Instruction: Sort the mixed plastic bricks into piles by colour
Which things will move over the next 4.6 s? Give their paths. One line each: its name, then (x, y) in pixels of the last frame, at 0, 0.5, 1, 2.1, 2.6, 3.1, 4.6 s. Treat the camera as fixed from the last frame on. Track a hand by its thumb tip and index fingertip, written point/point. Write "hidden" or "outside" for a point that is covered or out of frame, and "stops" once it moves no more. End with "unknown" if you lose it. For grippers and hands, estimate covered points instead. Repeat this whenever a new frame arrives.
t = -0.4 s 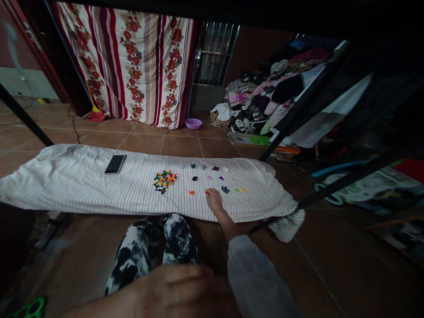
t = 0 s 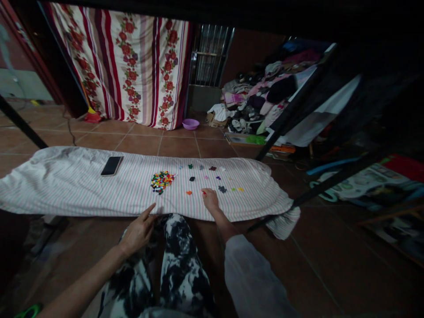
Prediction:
left hand: (150, 224)/(159, 218) (153, 215)/(157, 210) stops
right hand: (204, 195)/(200, 191) (205, 195)/(200, 191) (209, 193)/(205, 189) (215, 192)/(211, 191) (214, 190)/(211, 190) (215, 186)/(211, 184) (180, 177)/(175, 175)

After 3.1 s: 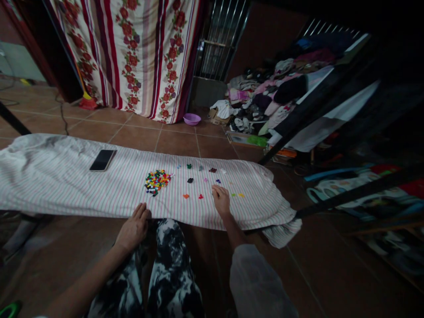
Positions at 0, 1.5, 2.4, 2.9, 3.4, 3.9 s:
white plastic brick: hidden (173, 175) (177, 173) (223, 171) stops
right hand: (214, 190)/(210, 187) (177, 177)/(172, 174) (179, 174)/(176, 172) (225, 173)/(222, 170) stops

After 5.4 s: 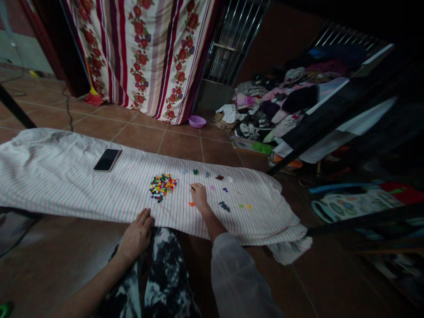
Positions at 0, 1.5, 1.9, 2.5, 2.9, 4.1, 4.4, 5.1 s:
pink plastic brick: hidden hidden hidden hidden (174, 182) (181, 179) (204, 179) (209, 186)
right hand: (193, 190)/(188, 187) (196, 187)/(194, 182) (205, 188)/(202, 184) (186, 188)/(181, 186) (178, 184)/(174, 181) (182, 181)/(179, 179) (206, 183)/(201, 179) (211, 189)/(207, 186)

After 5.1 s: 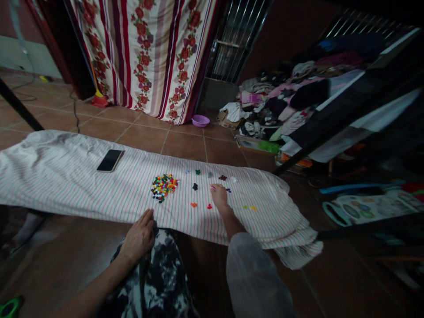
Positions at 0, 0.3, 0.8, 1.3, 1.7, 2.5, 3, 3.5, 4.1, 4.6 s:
orange plastic brick: hidden hidden hidden hidden hidden hidden (174, 185) (174, 186) (174, 192) (193, 205)
right hand: (214, 189)/(210, 186) (208, 189)/(204, 186) (208, 189)/(203, 186) (224, 188)/(219, 185) (228, 192)/(224, 189) (224, 189)/(218, 185) (180, 187)/(175, 184) (175, 189)/(171, 187) (176, 195)/(173, 191) (193, 211)/(192, 208)

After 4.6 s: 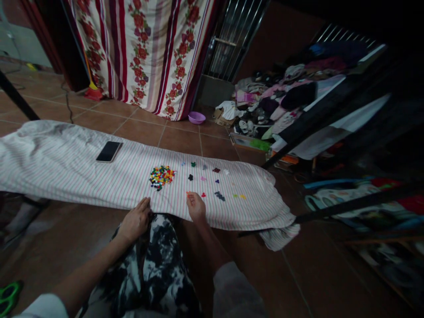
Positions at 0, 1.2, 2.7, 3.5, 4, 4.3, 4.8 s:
left hand: (145, 215)/(151, 211) (139, 218)/(145, 212) (205, 242)/(204, 235) (198, 234)/(202, 230) (156, 188)/(158, 184) (151, 178)/(153, 174) (151, 172)/(153, 169)
right hand: (189, 198)/(187, 195) (192, 206)/(187, 201) (184, 208)/(184, 213) (187, 199)/(183, 196) (179, 174)/(174, 172) stops

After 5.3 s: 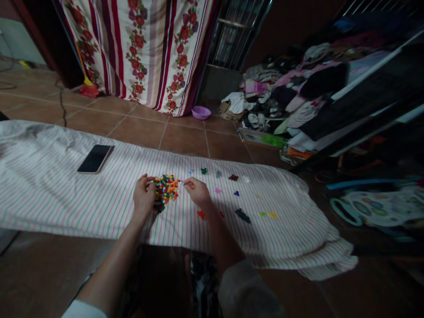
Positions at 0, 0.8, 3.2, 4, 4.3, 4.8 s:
small dark plastic brick: (185, 183) (207, 184) (241, 206) hidden hidden hidden
left hand: (152, 184)/(155, 180) (148, 182)/(149, 179) (150, 184)/(151, 181) (147, 184)/(147, 180) (148, 184)/(149, 180) (145, 183)/(144, 181)
right hand: (186, 186)/(183, 184) (210, 186)/(205, 182) (244, 209)/(239, 205) (252, 207)/(244, 204) (235, 197)/(229, 196) (188, 190)/(182, 190)

